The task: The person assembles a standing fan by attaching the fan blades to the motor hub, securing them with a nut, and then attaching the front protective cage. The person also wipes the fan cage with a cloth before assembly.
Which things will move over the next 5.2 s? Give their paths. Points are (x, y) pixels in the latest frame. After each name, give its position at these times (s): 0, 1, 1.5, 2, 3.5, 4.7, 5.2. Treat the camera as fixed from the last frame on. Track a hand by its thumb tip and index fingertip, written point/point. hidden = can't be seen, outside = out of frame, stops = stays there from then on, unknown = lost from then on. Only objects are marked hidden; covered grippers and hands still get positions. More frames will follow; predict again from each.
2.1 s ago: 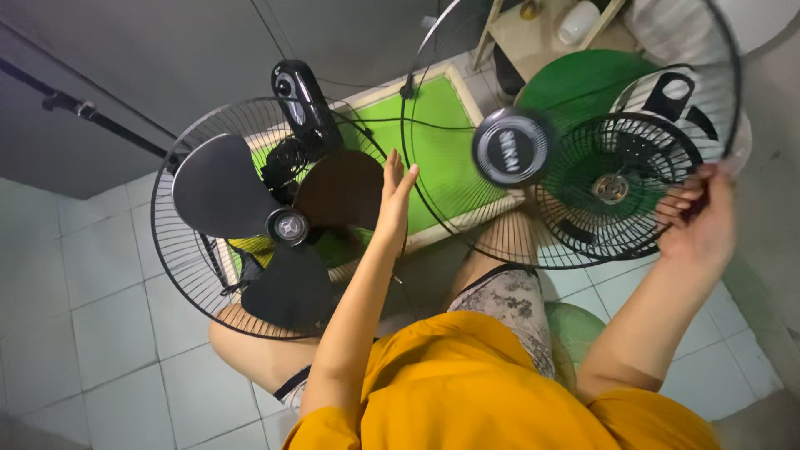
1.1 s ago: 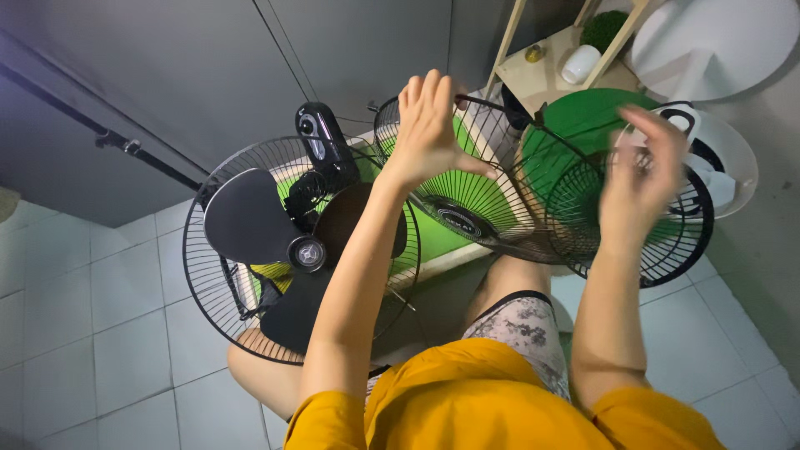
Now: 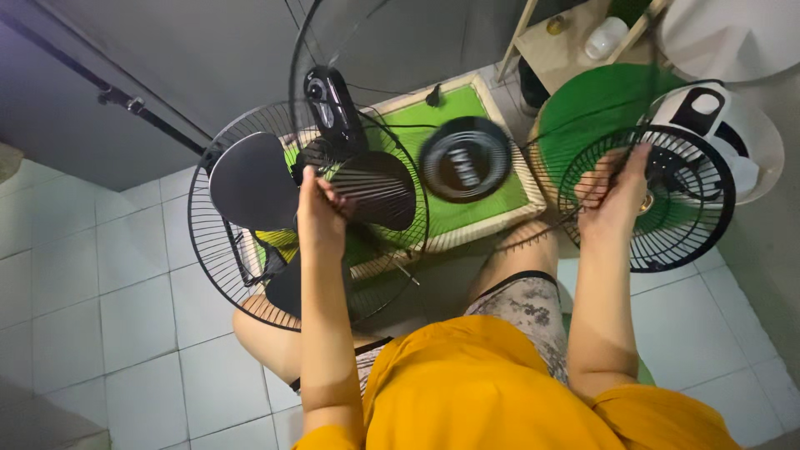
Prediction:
black SEKAI front fan cage: (469, 140) (369, 186) (313, 191) (321, 197) (318, 197) (364, 170) (388, 158)
black fan with blades and rear cage: (312, 202) (312, 202) (312, 202) (312, 202) (302, 185) (351, 158) (382, 143)
left hand: (305, 175)/(322, 193) (259, 227)/(223, 213) (227, 254)/(211, 255) (252, 256)/(223, 263) (256, 255)/(217, 269) (284, 201)/(243, 204) (304, 162)/(269, 159)
right hand: (651, 146)/(614, 165) (491, 152)/(491, 158) (399, 124)/(405, 112) (401, 130)/(407, 111) (393, 125)/(400, 110) (453, 94)/(455, 82) (493, 108)/(494, 100)

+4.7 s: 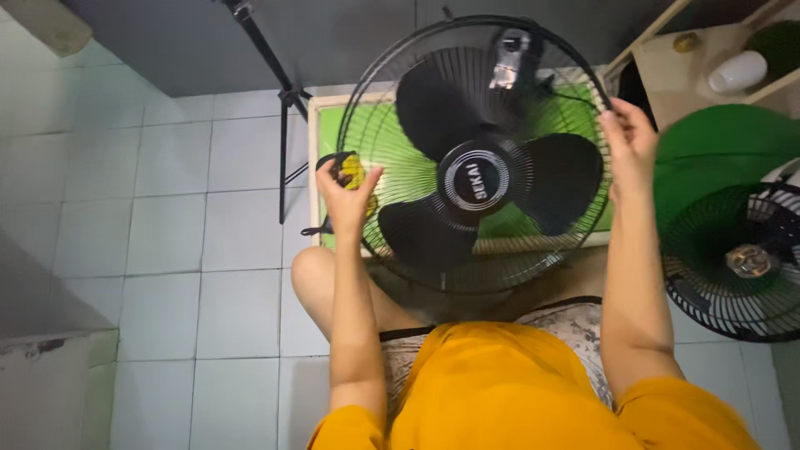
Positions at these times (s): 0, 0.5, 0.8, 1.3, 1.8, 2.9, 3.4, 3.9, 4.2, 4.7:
black SEKAI front fan cage: (474, 165) (499, 159) (499, 157) (507, 158) (511, 151) (477, 163) (471, 161) (470, 170) (476, 163) (470, 173)
black fan with blades and rear cage: (478, 153) (509, 145) (511, 147) (515, 148) (519, 140) (496, 143) (495, 138) (491, 147) (493, 144) (486, 153)
red-handled screwdriver: (442, 273) (442, 273) (442, 273) (442, 281) (366, 221) hidden hidden hidden hidden hidden
left hand: (378, 171)/(334, 162) (411, 137)/(371, 121) (370, 157)/(356, 148) (445, 289)/(432, 268) (369, 215)/(371, 216) (375, 122)/(362, 125) (373, 119)/(363, 133) (386, 127)/(363, 127) (388, 131)/(365, 119) (383, 131)/(361, 134)
right hand: (605, 114)/(609, 101) (636, 141)/(638, 132) (639, 135)/(639, 128) (633, 134)/(632, 132) (637, 128)/(637, 126) (611, 147)/(627, 134) (637, 135)/(619, 134) (623, 136)/(612, 145) stops

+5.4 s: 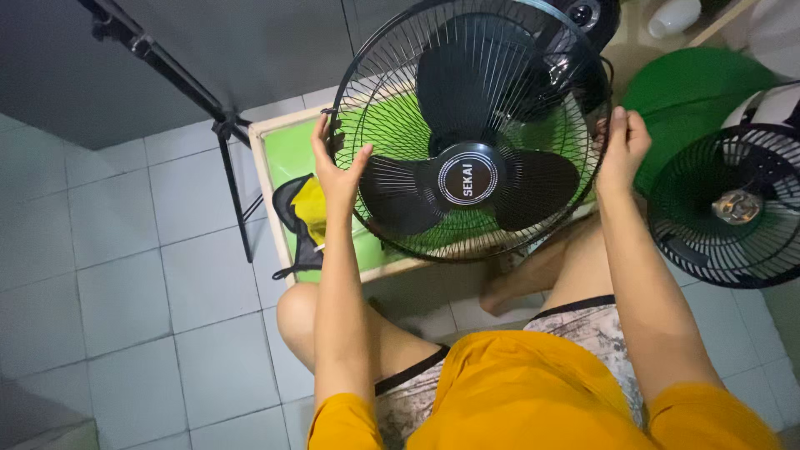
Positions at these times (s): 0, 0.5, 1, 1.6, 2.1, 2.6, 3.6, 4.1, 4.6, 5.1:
black SEKAI front fan cage: (470, 153) (470, 141) (474, 136) (470, 144) (463, 152) (463, 154) (467, 152) (462, 145) (474, 114) (464, 123)
black fan with blades and rear cage: (485, 132) (485, 118) (484, 114) (487, 121) (480, 127) (480, 129) (484, 128) (477, 128) (495, 107) (489, 108)
left hand: (370, 146)/(323, 117) (333, 156)/(328, 147) (324, 156)/(330, 151) (321, 153)/(330, 157) (311, 154)/(324, 164) (322, 160)/(325, 170) (352, 163)/(330, 165) (348, 170)/(356, 176) (362, 176)/(370, 162) (356, 171)/(353, 145)
right hand: (619, 110)/(606, 126) (616, 129)/(614, 119) (617, 121)/(618, 111) (621, 125)/(617, 112) (616, 135)/(614, 121) (613, 123)/(610, 121) (616, 137)/(613, 123) (613, 120)/(597, 119) (639, 93)/(609, 99) (551, 58)/(527, 72)

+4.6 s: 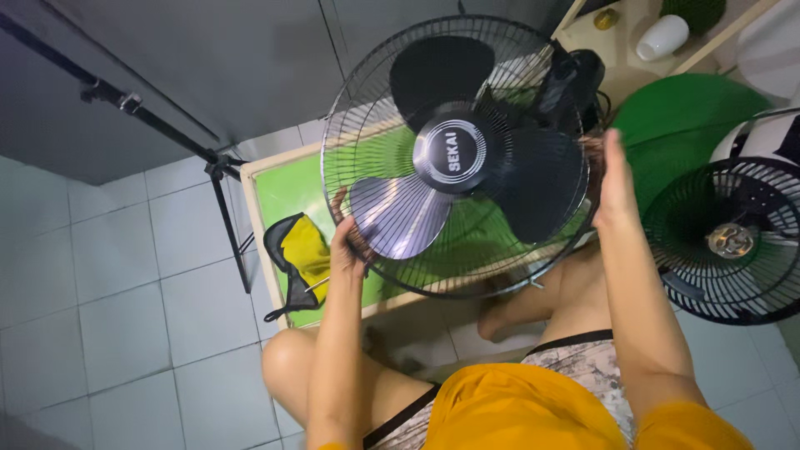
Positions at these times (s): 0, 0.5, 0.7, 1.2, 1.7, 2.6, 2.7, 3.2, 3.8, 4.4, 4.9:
black SEKAI front fan cage: (455, 155) (447, 163) (439, 162) (434, 175) (433, 161) (405, 144) (407, 147) (431, 188) (429, 216) (424, 218) (443, 215)
black fan with blades and rear cage: (475, 148) (470, 148) (466, 148) (460, 164) (437, 180) (422, 176) (425, 177) (447, 193) (454, 210) (449, 212) (464, 208)
left hand: (348, 218)/(357, 201) (340, 217)/(338, 189) (330, 217)/(335, 194) (315, 222)/(319, 198) (311, 208)/(312, 190) (294, 202)/(323, 198) (299, 206)/(319, 202) (315, 245)/(312, 213) (314, 257)/(309, 213) (307, 246)/(291, 212) (331, 256)/(307, 211)
right hand: (614, 134)/(587, 138) (529, 96)/(507, 109) (517, 109)/(496, 120) (528, 146)/(504, 150) (562, 158)/(539, 150) (543, 123)/(516, 113) (553, 136)/(530, 115) (585, 208)/(558, 192) (584, 212)/(560, 207) (580, 224)/(559, 216) (600, 208)/(583, 211)

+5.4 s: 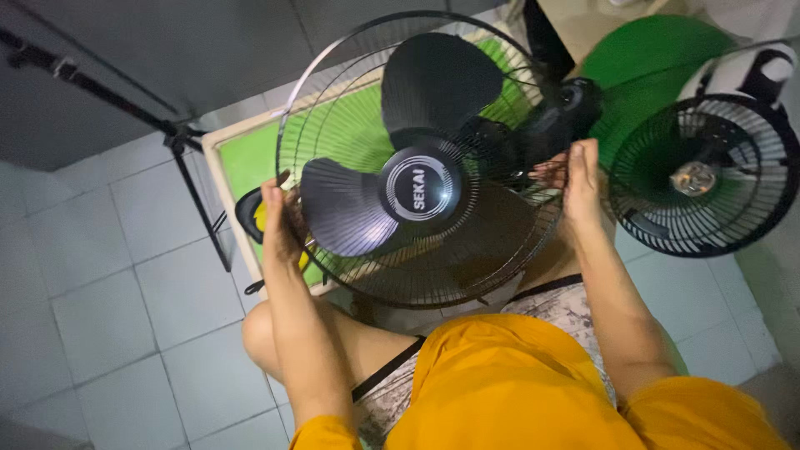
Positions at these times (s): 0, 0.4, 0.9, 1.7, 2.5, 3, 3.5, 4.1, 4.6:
black SEKAI front fan cage: (420, 175) (420, 183) (419, 180) (443, 168) (450, 158) (429, 159) (430, 169) (450, 150) (458, 162)
black fan with blades and rear cage: (444, 162) (444, 167) (442, 165) (462, 152) (460, 138) (450, 142) (451, 152) (444, 131) (430, 141)
left hand: (277, 191)/(282, 181) (278, 196)/(287, 181) (289, 195)/(303, 176) (282, 192)/(293, 171) (346, 212)/(291, 172) (328, 207)/(288, 174) (327, 211)/(286, 170) (356, 222)/(289, 190) (409, 236)/(333, 197)
right hand: (580, 143)/(568, 153) (579, 138)/(559, 155) (577, 133)/(565, 157) (587, 128)/(586, 134) (593, 116)/(594, 125) (579, 119)/(575, 105) (592, 119)/(549, 115) (566, 93)/(568, 126) (329, 119)/(348, 101)

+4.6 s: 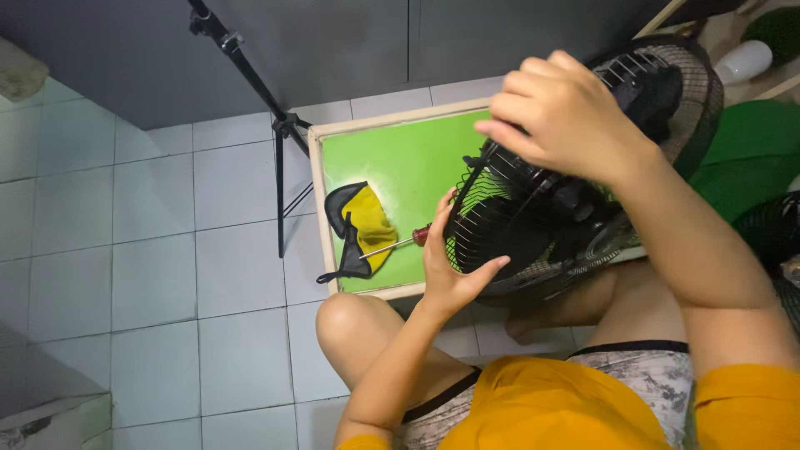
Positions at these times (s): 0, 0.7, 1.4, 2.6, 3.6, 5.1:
black SEKAI front fan cage: (594, 200) (612, 225) (631, 227) (638, 177) (641, 183) (636, 188)
black fan with blades and rear cage: (569, 175) (576, 193) (608, 192) (608, 141) stops
left hand: (505, 260)/(449, 205) (519, 247)/(479, 181) (546, 220)/(533, 136) (607, 110)/(587, 109) (593, 101)/(582, 108) (592, 109)/(576, 114)
right hand: (481, 133)/(504, 120) (553, 91)/(573, 97) (653, 54)/(670, 80) (634, 63)/(644, 63) (628, 97)/(618, 71) (649, 102)/(615, 76)

